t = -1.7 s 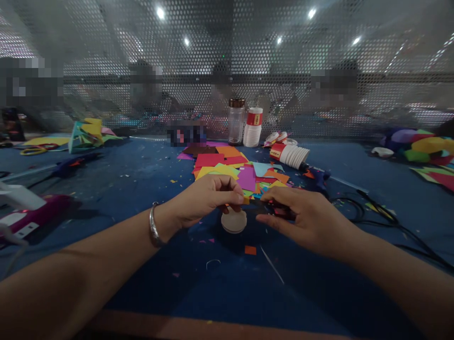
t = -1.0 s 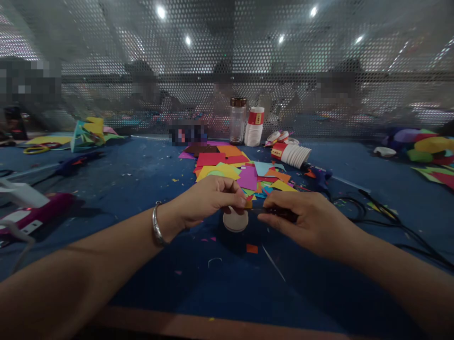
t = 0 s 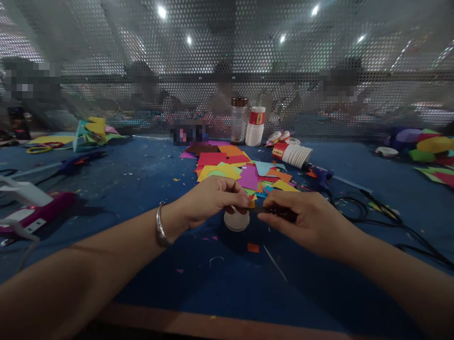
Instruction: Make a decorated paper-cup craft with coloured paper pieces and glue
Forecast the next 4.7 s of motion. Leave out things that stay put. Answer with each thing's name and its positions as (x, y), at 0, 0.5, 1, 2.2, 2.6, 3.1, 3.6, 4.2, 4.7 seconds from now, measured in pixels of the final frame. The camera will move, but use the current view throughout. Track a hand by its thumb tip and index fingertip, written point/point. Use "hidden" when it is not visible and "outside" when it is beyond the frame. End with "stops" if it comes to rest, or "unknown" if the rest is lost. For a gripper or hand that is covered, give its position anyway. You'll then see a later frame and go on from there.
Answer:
small black thread snips: (278, 212) (277, 199) (277, 194) (275, 199) (272, 205) (272, 192) (272, 201) (275, 199) (276, 199)
small yellow paper piece: (252, 204) (248, 195) (259, 196) (260, 202) (260, 205) (244, 181) (242, 173) stops
left hand: (252, 205)/(245, 204) (250, 194)/(241, 194) (264, 201)/(253, 197) (262, 212)/(259, 200) (263, 216)/(260, 210) (246, 183)/(242, 183) (239, 176)/(242, 177) stops
right hand: (260, 216)/(265, 219) (263, 204)/(273, 204) (259, 204)/(258, 201) (263, 206)/(273, 213) (263, 212)/(268, 219) (257, 194)/(265, 208) (263, 187)/(259, 210) (266, 184)/(262, 207) (267, 183)/(264, 208)

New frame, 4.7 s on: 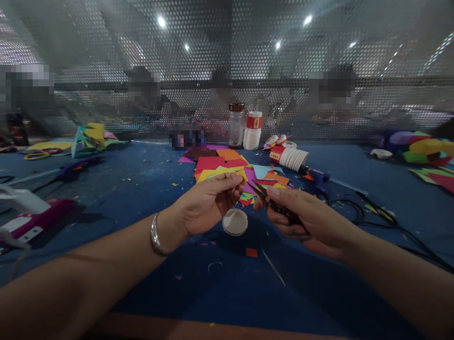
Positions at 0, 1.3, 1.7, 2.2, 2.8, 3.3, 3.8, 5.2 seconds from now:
small black thread snips: (272, 203) (272, 200) (273, 199) (283, 190) (281, 188) (284, 187) (286, 189) (273, 198)
small yellow paper piece: (242, 176) (253, 187) (254, 185) (255, 187) (264, 205) (262, 203) (267, 204) (244, 173)
left hand: (239, 179)/(241, 180) (257, 191)/(246, 187) (259, 190)/(247, 186) (259, 191)/(247, 188) (258, 207)/(267, 211) (268, 203)/(261, 203) (272, 207)/(261, 199) (243, 175)/(243, 173)
right hand: (264, 187)/(261, 212) (266, 187)/(268, 213) (265, 186)/(267, 212) (277, 178)/(277, 200) (262, 196)/(276, 207) (260, 202)/(270, 205) (265, 201)/(270, 203) (267, 185)/(260, 206)

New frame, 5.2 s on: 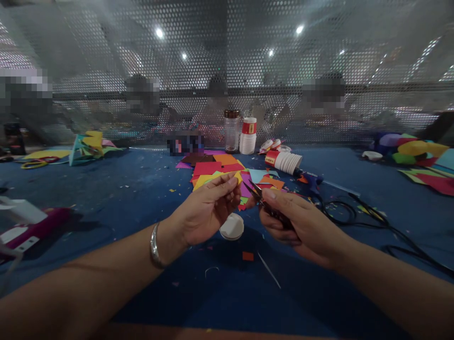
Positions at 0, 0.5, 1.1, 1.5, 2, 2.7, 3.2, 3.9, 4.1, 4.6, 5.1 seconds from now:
small yellow paper piece: (238, 178) (238, 177) (238, 178) (238, 178) (238, 178) (242, 180) (249, 187) (251, 190) (251, 191) stops
left hand: (237, 180)/(238, 178) (235, 181)/(233, 177) (236, 180)/(233, 177) (237, 181)/(234, 177) (237, 180)/(233, 178) (247, 183)/(238, 174) (255, 190)/(237, 177) (257, 194)/(236, 185) (256, 195)/(234, 189) (256, 198)/(228, 194) (258, 198)/(252, 188)
right hand: (259, 189)/(253, 209) (260, 189)/(257, 211) (259, 188)/(259, 211) (259, 188)/(260, 210) (260, 189)/(259, 211) (264, 186)/(258, 209) (263, 190)/(257, 214) (261, 190)/(262, 218) (262, 190)/(263, 218) (261, 190)/(266, 217) (251, 200)/(255, 203)

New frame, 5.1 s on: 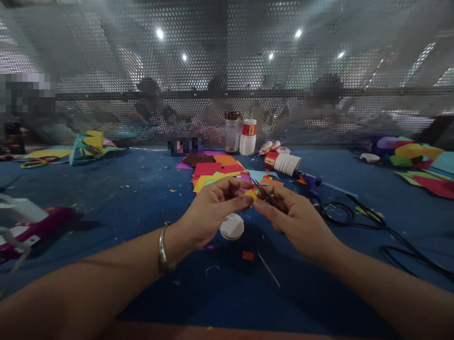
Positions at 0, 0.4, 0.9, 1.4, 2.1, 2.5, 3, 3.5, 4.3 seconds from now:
left hand: (259, 199)/(253, 189) (258, 202)/(256, 193) (257, 207)/(256, 203) (254, 211)/(248, 205) (250, 201)/(242, 198) (249, 193)/(240, 192) (251, 197)/(241, 197) (255, 199)/(240, 198) (254, 199)/(241, 195)
right hand: (251, 200)/(255, 204) (252, 201)/(258, 209) (253, 204)/(264, 216) (250, 207)/(259, 216) (249, 204)/(260, 215) (254, 197)/(265, 217) (252, 200)/(265, 219) (255, 200)/(270, 220) (256, 201)/(277, 222)

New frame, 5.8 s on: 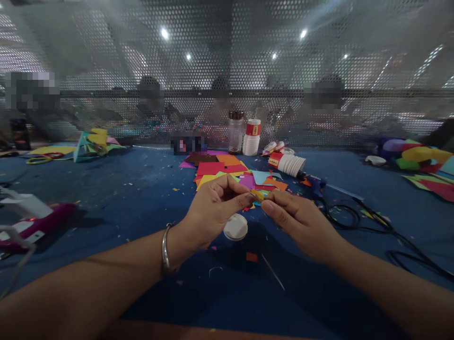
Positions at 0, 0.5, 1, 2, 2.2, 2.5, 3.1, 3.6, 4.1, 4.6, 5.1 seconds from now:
left hand: (261, 198)/(245, 195) (261, 197)/(248, 192) (262, 198)/(251, 200) (263, 198)/(251, 202) (261, 198)/(252, 201) (258, 197)/(249, 200) (262, 197)/(251, 202) (263, 196)/(253, 200) (264, 199)/(252, 200) (262, 202)/(249, 203) (261, 198)/(249, 204)
right hand: (260, 200)/(277, 222) (263, 200)/(278, 222) (262, 201)/(274, 222) (262, 201)/(279, 224) (263, 201)/(276, 223) (262, 200)/(276, 222) (261, 202)/(266, 221) (261, 202)/(266, 220) (262, 203)/(270, 221) stops

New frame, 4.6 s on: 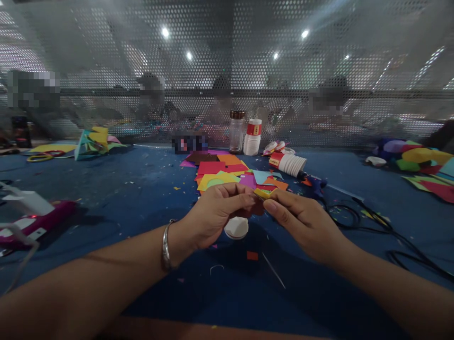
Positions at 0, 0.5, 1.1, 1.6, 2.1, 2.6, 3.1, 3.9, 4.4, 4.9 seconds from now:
small black thread snips: hidden hidden (270, 193) (273, 211) (273, 214) (273, 212) (269, 217) hidden hidden hidden
small yellow paper piece: (262, 194) (261, 194) (240, 181) (240, 190) (244, 197) (244, 199) (244, 196) (252, 204) (257, 207) (256, 229)
left hand: (264, 201)/(251, 201) (262, 197)/(251, 203) (241, 181)/(239, 187) (239, 191)/(233, 192) (244, 198)/(234, 196) (245, 199)/(237, 197) (244, 197)/(237, 197) (253, 208)/(246, 204) (250, 211)/(251, 207) (245, 224)/(241, 209)
right hand: (264, 202)/(273, 221) (264, 201)/(274, 221) (263, 193)/(281, 214) (263, 212)/(273, 216) (266, 216)/(271, 213) (268, 212)/(276, 210) (273, 209)/(280, 217) (261, 212)/(255, 216) (266, 213)/(265, 221) (270, 227)/(274, 235)

